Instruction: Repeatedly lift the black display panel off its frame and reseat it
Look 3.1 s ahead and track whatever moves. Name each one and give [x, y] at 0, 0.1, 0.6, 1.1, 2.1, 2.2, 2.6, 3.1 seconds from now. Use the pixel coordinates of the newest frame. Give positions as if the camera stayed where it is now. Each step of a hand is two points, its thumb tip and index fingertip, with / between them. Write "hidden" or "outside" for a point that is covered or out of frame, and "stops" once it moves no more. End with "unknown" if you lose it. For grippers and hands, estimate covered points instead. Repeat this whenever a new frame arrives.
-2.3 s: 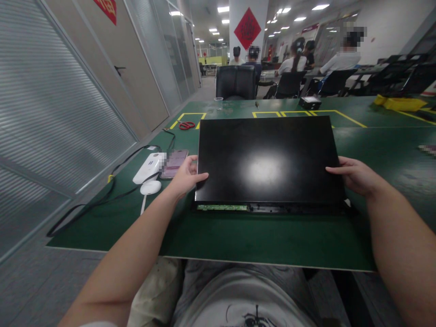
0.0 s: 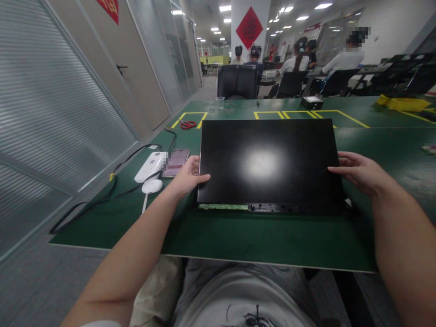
black display panel: [269, 161] [269, 162] [268, 167] [266, 171] [265, 173] [265, 174] [271, 171] [270, 166]
left hand: [211, 178]/[203, 162] [211, 178]/[204, 163] [211, 179]/[205, 165] [212, 181]/[208, 171] [221, 195]/[224, 181] [223, 199]/[227, 188] [222, 200]/[227, 193] [208, 173]/[202, 159]

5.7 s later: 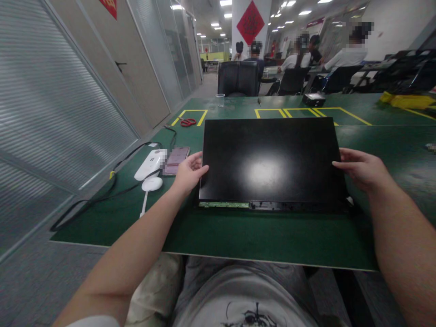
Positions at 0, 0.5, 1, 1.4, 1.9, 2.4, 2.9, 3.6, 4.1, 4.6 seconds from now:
black display panel: [271, 159] [270, 164] [268, 168] [266, 170] stops
left hand: [209, 168]/[205, 153] [208, 169]/[206, 156] [210, 172]/[209, 165] [211, 173]/[211, 166] [210, 173]/[210, 166] [210, 172]/[210, 165] [205, 173]/[203, 171] [202, 170]/[208, 169] [205, 165]/[206, 158] [208, 161]/[206, 156]
right hand: [330, 165]/[336, 151] [321, 166]/[325, 155] [318, 168]/[319, 159] [318, 170]/[318, 161] [318, 169]/[319, 163] [323, 168]/[323, 161] [328, 172]/[326, 164] [320, 172]/[322, 166] stops

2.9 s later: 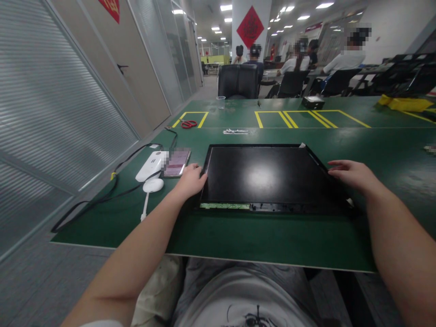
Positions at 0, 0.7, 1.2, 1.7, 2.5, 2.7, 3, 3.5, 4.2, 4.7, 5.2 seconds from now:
black display panel: [264, 174] [264, 172] [264, 170] [264, 170] [264, 170] [266, 168] [267, 165] [275, 156] [319, 145] [350, 148] [381, 152]
left hand: [206, 174]/[204, 173] [203, 172]/[209, 170] [206, 167]/[207, 160] [209, 163]/[207, 157] [218, 172]/[217, 158] [218, 170]/[217, 154] [219, 170]/[215, 150] [212, 164]/[209, 146] [218, 173]/[216, 160] [220, 182]/[220, 168] [219, 183]/[219, 169]
right hand: [328, 174]/[326, 166] [320, 174]/[322, 167] [319, 174]/[322, 167] [320, 174]/[322, 166] [320, 174]/[322, 164] [320, 172]/[321, 164] [324, 166]/[324, 166] [345, 153]/[333, 150] [378, 147]/[360, 135] unknown

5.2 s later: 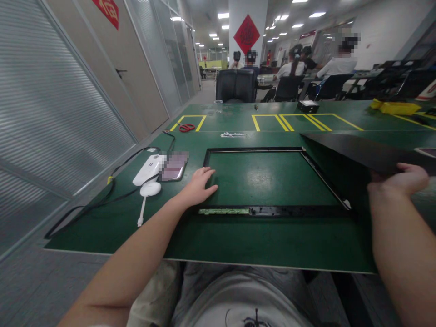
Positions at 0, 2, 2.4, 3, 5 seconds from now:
black display panel: [373, 154] [284, 156] [266, 163] [251, 169] [262, 174]
left hand: [217, 186]/[217, 172] [195, 158]/[203, 156] [195, 161]/[202, 152] [189, 159]/[194, 149] [207, 177]/[209, 165]
right hand: [395, 166]/[401, 167] [363, 155]/[358, 153] [333, 163]/[327, 160] [325, 167]/[321, 162] unknown

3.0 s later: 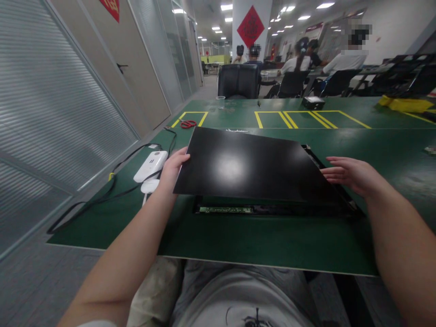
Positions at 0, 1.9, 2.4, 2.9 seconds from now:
black display panel: [253, 167] [264, 172] stops
left hand: [190, 156]/[195, 146] [209, 174]/[210, 163] stops

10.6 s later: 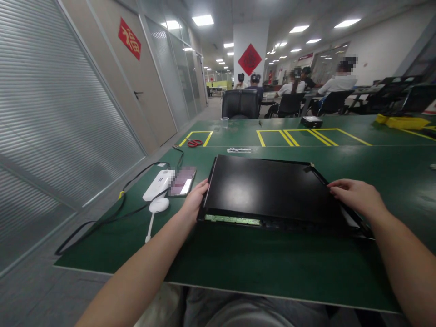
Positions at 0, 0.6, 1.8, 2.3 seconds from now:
black display panel: [268, 190] [267, 188] [269, 179] [289, 175]
left hand: [213, 183]/[211, 178] [218, 185]/[219, 177] [218, 184]/[216, 170] [208, 176]/[215, 176]

